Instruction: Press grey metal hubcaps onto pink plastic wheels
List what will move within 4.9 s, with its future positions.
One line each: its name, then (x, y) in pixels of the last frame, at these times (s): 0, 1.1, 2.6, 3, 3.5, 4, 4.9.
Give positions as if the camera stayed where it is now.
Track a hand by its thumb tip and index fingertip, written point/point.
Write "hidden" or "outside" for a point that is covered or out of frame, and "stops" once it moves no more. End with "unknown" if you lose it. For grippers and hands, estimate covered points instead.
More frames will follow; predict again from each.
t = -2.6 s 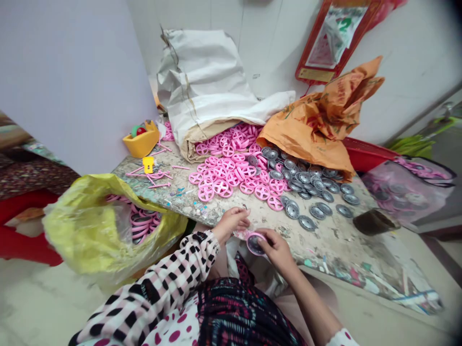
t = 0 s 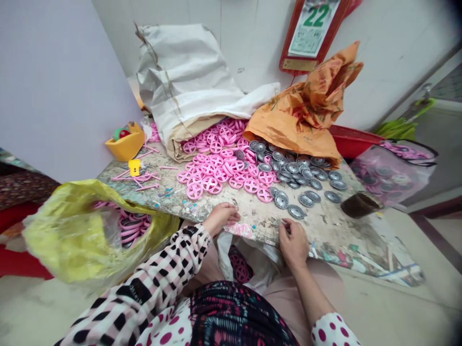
pink plastic wheel: (195, 191) (195, 191) (236, 202) (242, 212) (243, 220) hidden hidden
grey metal hubcap: (281, 201) (281, 201) (250, 200) (244, 211) (242, 222) hidden hidden
pink plastic wheel: (264, 195) (264, 195) (264, 195) (264, 195) (264, 195) (264, 195) (250, 210)
left hand: (239, 208)/(236, 210) (239, 208)/(235, 211) (230, 200)/(226, 200) (244, 209)/(240, 207) (244, 220)/(240, 215) (240, 216)/(239, 210) (246, 205)/(244, 204)
right hand: (282, 224)/(282, 221) (280, 225)/(281, 221) (256, 198)/(257, 197) (248, 209)/(249, 201) (246, 219)/(244, 216) (264, 214)/(263, 210) (284, 195)/(284, 191)

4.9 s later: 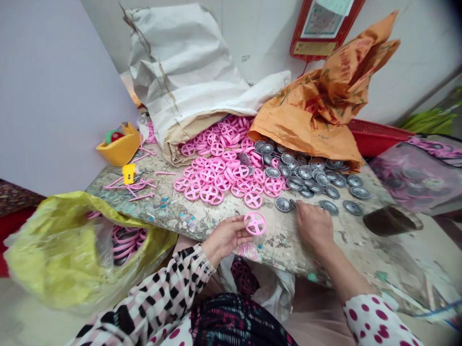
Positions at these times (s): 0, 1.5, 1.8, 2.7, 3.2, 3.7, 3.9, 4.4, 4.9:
pink plastic wheel: (253, 199) (252, 200) (242, 218) (252, 229) (254, 254) hidden hidden hidden hidden
grey metal hubcap: (283, 205) (283, 205) (283, 205) (251, 231) (256, 256) hidden hidden hidden hidden
pink plastic wheel: (214, 195) (214, 195) (214, 195) (214, 195) (214, 195) (213, 195) (225, 206) (248, 231) (256, 231)
grey metal hubcap: (309, 228) (309, 228) (309, 228) (309, 228) (309, 228) (309, 227) (304, 225) (305, 233) (266, 232)
left hand: (251, 224)/(249, 220) (246, 229)/(246, 222) (238, 221)/(238, 215) (250, 228)/(246, 223) (245, 224)/(243, 218) (211, 202)/(211, 201) (225, 216)/(225, 215) (243, 236)/(246, 223) (260, 234)/(257, 225)
right hand: (296, 208)/(295, 203) (253, 210)/(252, 207) (248, 223)/(245, 220) (257, 225)/(255, 216) (258, 248)/(251, 245) (306, 233)/(310, 224) (303, 227)/(304, 221) (301, 230)/(306, 226) (269, 230)/(273, 231)

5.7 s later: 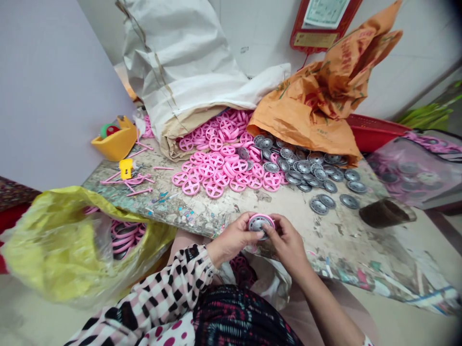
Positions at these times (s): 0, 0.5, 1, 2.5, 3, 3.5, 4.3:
pink plastic wheel: (261, 225) (266, 230) (265, 234) hidden hidden hidden hidden
grey metal hubcap: (261, 227) (266, 232) (266, 236) hidden hidden hidden hidden
bunch of grey metal hubcaps: (315, 173) (315, 173) (315, 173) (321, 173) (315, 174) (311, 176) (289, 178)
left hand: (265, 235)/(262, 221) (266, 235)/(270, 227) (269, 234)/(270, 228) (251, 218)/(255, 209) (251, 219)/(255, 212) (251, 220)/(255, 212) (253, 222)/(256, 214)
right hand: (264, 225)/(265, 220) (267, 228)/(265, 223) (269, 231)/(265, 223) (336, 183)/(350, 180) (340, 165)/(350, 169) (322, 163)/(326, 165) (285, 195)/(298, 183)

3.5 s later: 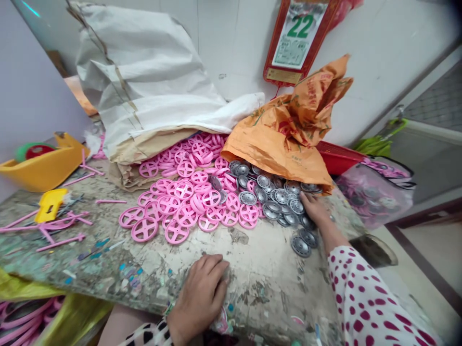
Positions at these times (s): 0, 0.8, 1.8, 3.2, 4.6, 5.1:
bunch of grey metal hubcaps: (292, 208) (268, 224) (252, 238) (266, 273) stops
bunch of pink plastic wheels: (182, 202) (182, 202) (189, 207) (206, 239) (197, 242) (197, 242)
pink plastic wheel: hidden hidden hidden (209, 267) (215, 271) (219, 281)
grey metal hubcap: hidden hidden hidden (251, 266) (253, 266) (218, 286)
left hand: (223, 280)/(229, 267) (226, 284)/(230, 269) (183, 197)/(174, 184) (205, 286)/(211, 278) (205, 270)/(203, 266) (216, 288)/(212, 273)
right hand: (301, 193)/(304, 193) (266, 235)/(279, 218) (229, 255)/(234, 233) (250, 271)/(252, 261) (249, 259)/(256, 255) (222, 280)/(227, 256)

